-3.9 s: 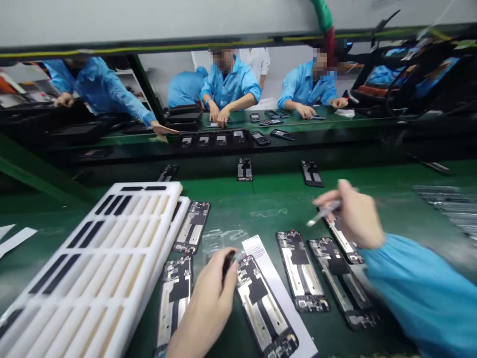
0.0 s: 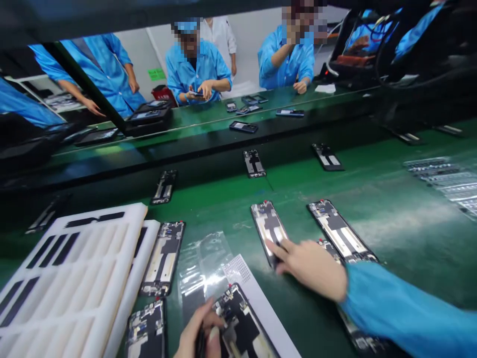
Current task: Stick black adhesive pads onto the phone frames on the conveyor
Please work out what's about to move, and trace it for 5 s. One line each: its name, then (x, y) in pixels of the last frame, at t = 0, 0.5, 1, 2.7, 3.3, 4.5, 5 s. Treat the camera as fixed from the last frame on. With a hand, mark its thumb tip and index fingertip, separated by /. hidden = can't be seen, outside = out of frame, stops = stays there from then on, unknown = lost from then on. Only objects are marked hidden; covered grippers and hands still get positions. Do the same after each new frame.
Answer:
black tweezers: hidden hidden (282, 276) (177, 357) (219, 228) (206, 258) (207, 269)
bunch of small black parts: hidden hidden (176, 340) outside hidden (175, 277) (172, 288)
black and silver phone frame: (270, 234) (216, 192) stops
black and silver phone frame: (254, 163) (268, 218) (288, 302) stops

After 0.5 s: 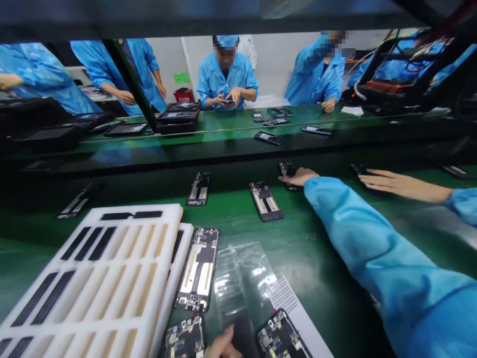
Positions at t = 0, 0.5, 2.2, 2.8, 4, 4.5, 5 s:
black tweezers: hidden (364, 313) outside (267, 242) (273, 278) (280, 292) (311, 297)
bunch of small black parts: hidden outside outside hidden (233, 294) (237, 308) (222, 345)
black and silver phone frame: (294, 225) (346, 341) stops

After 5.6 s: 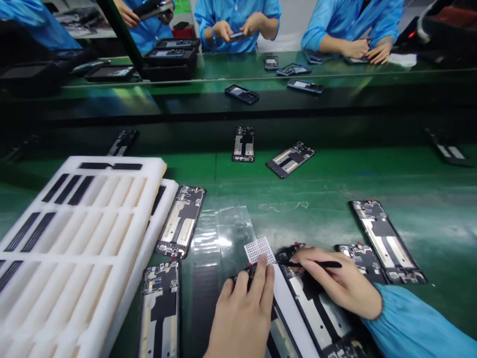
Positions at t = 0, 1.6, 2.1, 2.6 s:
black tweezers: (313, 264) (325, 246) (321, 249) outside
black and silver phone frame: (317, 303) (317, 303) (317, 303) (311, 291)
right hand: (305, 262)/(294, 264) (314, 242)/(303, 259) (311, 247)/(296, 250) outside

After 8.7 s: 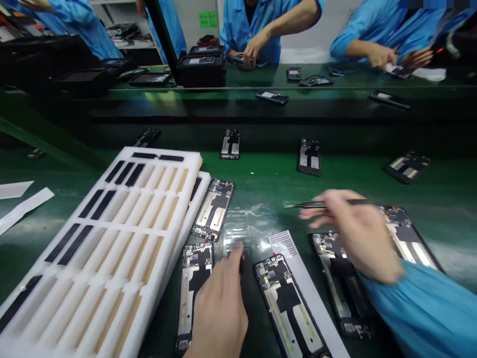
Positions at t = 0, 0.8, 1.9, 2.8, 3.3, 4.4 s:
black tweezers: (328, 204) (280, 206) (292, 226) (315, 250) (412, 212) (338, 247)
bunch of small black parts: (241, 263) hidden (250, 227) (257, 241) (221, 264) hidden
left hand: (231, 279)/(239, 250) (233, 240)/(252, 217) (256, 231)/(263, 228) (259, 245)/(274, 233) (233, 267)/(226, 237) (275, 288)/(296, 261)
right hand: (318, 205)/(307, 208) (276, 203)/(269, 207) (289, 223)/(277, 231) (310, 243)/(292, 242) (389, 222)/(357, 221) (330, 249)/(322, 253)

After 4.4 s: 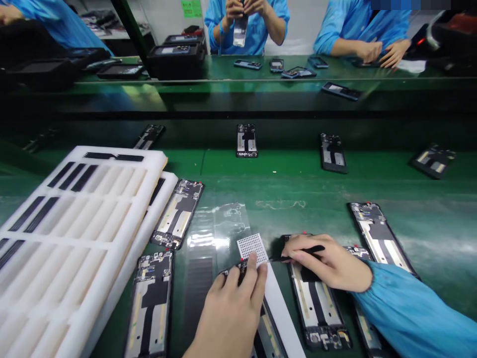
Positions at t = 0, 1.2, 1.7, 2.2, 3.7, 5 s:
black tweezers: (302, 253) (328, 233) (329, 239) hidden hidden hidden
black and silver phone frame: (315, 295) (315, 295) (315, 295) (312, 282) (312, 272) (309, 232)
right hand: (294, 254)/(286, 259) (323, 228)/(317, 250) (316, 235)/(304, 239) unknown

